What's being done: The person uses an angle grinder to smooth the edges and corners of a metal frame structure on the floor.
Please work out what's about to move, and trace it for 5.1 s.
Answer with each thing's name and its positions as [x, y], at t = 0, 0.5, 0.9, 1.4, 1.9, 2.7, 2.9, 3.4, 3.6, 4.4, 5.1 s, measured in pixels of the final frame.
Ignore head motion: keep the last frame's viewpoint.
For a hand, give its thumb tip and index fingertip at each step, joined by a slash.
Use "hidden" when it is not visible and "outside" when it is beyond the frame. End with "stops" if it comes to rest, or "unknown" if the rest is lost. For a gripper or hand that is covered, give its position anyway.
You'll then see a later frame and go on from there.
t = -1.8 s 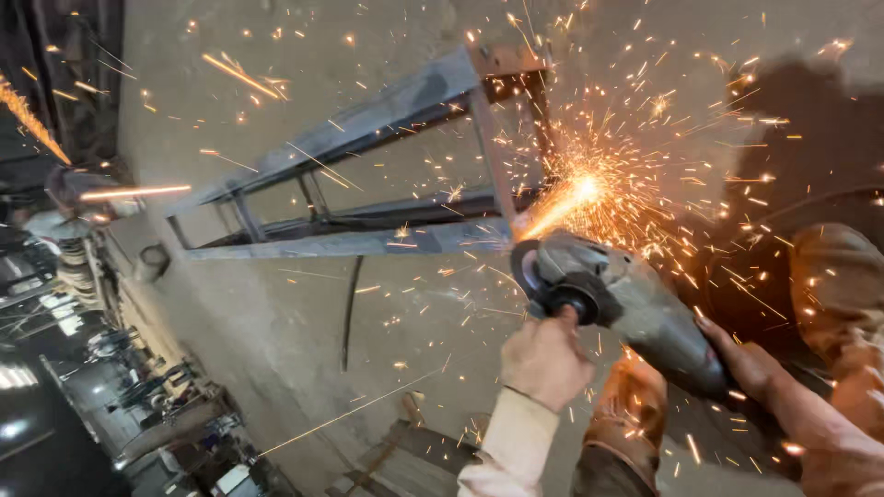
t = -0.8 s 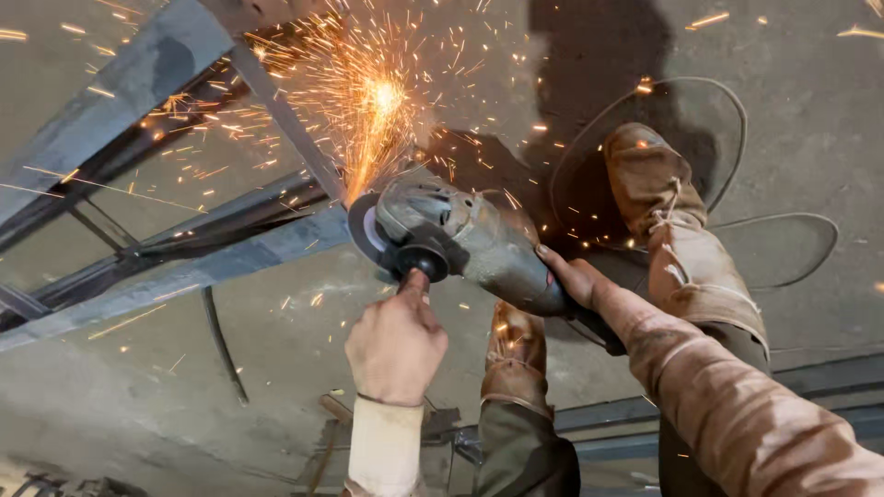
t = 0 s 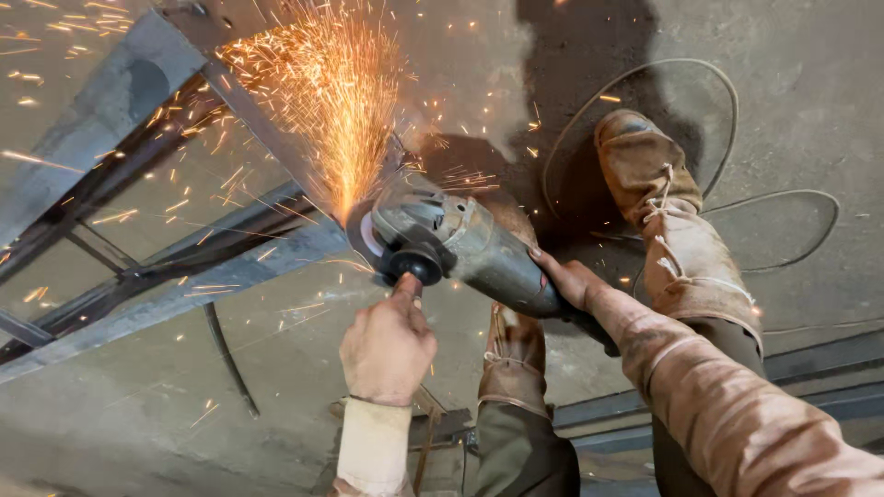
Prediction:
grey angle grinder: [470, 246] [470, 252] [470, 254] [464, 254] [458, 251] [451, 304] [448, 296] [452, 230] [444, 239] [460, 245] [468, 242]
left hand: [413, 309]/[414, 279] [426, 317]/[423, 290] [423, 319]/[425, 290] [423, 325]/[421, 295] [412, 324]/[410, 289] [393, 346]/[392, 324] [389, 361]/[388, 333] [393, 322]/[392, 280] [389, 313]/[385, 284] [413, 309]/[413, 283] [414, 302]/[415, 280]
right hand: [537, 253]/[548, 297] [535, 257]/[541, 304] [531, 269]/[532, 307] [526, 270]/[523, 303] [522, 270]/[519, 298] [510, 290]/[535, 321] [513, 290]/[543, 318] [526, 248]/[548, 258] [519, 245]/[538, 262] [527, 256]/[536, 286] [531, 255]/[538, 294]

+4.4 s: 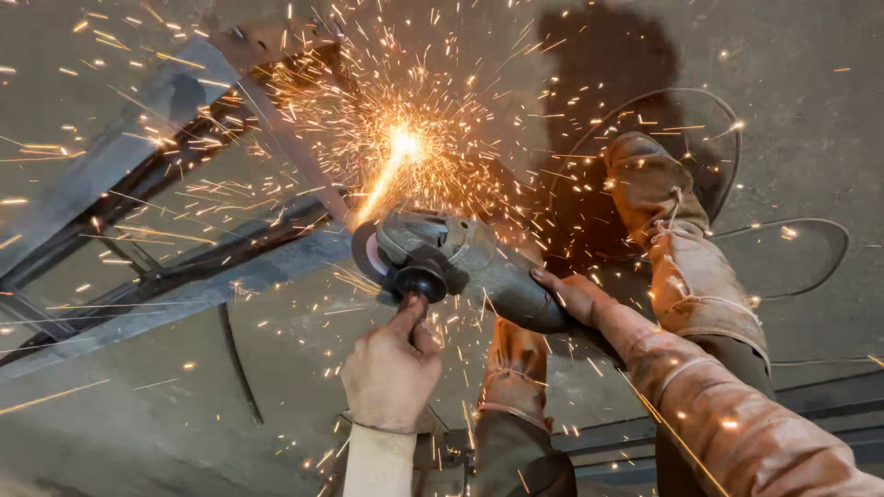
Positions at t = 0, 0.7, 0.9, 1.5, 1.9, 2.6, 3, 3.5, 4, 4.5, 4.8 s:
grey angle grinder: [470, 260] [477, 257] [473, 249] [474, 256] [474, 260] [471, 272] [452, 247] [456, 256] [467, 249] [480, 226] [491, 253]
left hand: [422, 320]/[423, 294] [423, 313]/[425, 292] [418, 312]/[423, 288] [428, 317]/[428, 292] [423, 320]/[423, 295] [425, 346]/[415, 315] [399, 319]/[397, 290] [407, 328]/[405, 308] [423, 321]/[418, 299] [432, 294]/[433, 273] [443, 306]/[443, 292]
right hand: [535, 273]/[542, 302] [538, 272]/[545, 311] [538, 272]/[540, 309] [534, 277]/[536, 311] [531, 281]/[532, 317] [539, 278]/[564, 302] [532, 252]/[546, 280] [528, 260]/[545, 296] [543, 261]/[554, 297] [557, 230]/[562, 260] [560, 260]/[561, 284]

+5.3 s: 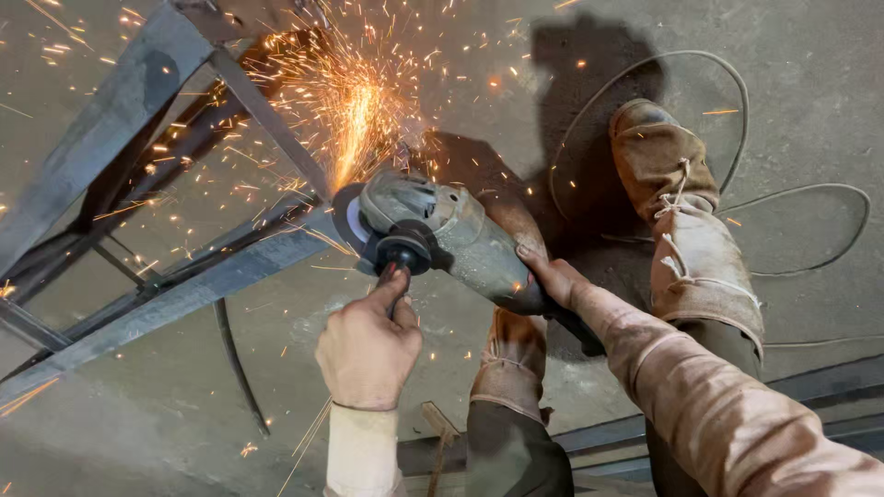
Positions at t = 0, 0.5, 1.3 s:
grey angle grinder: [459, 232] [450, 230] [463, 255]
left hand: [402, 302]/[401, 277] [396, 301]/[395, 276] [417, 324]/[412, 300]
right hand: [522, 248]/[530, 283] [515, 248]/[519, 290] [523, 271]/[531, 308]

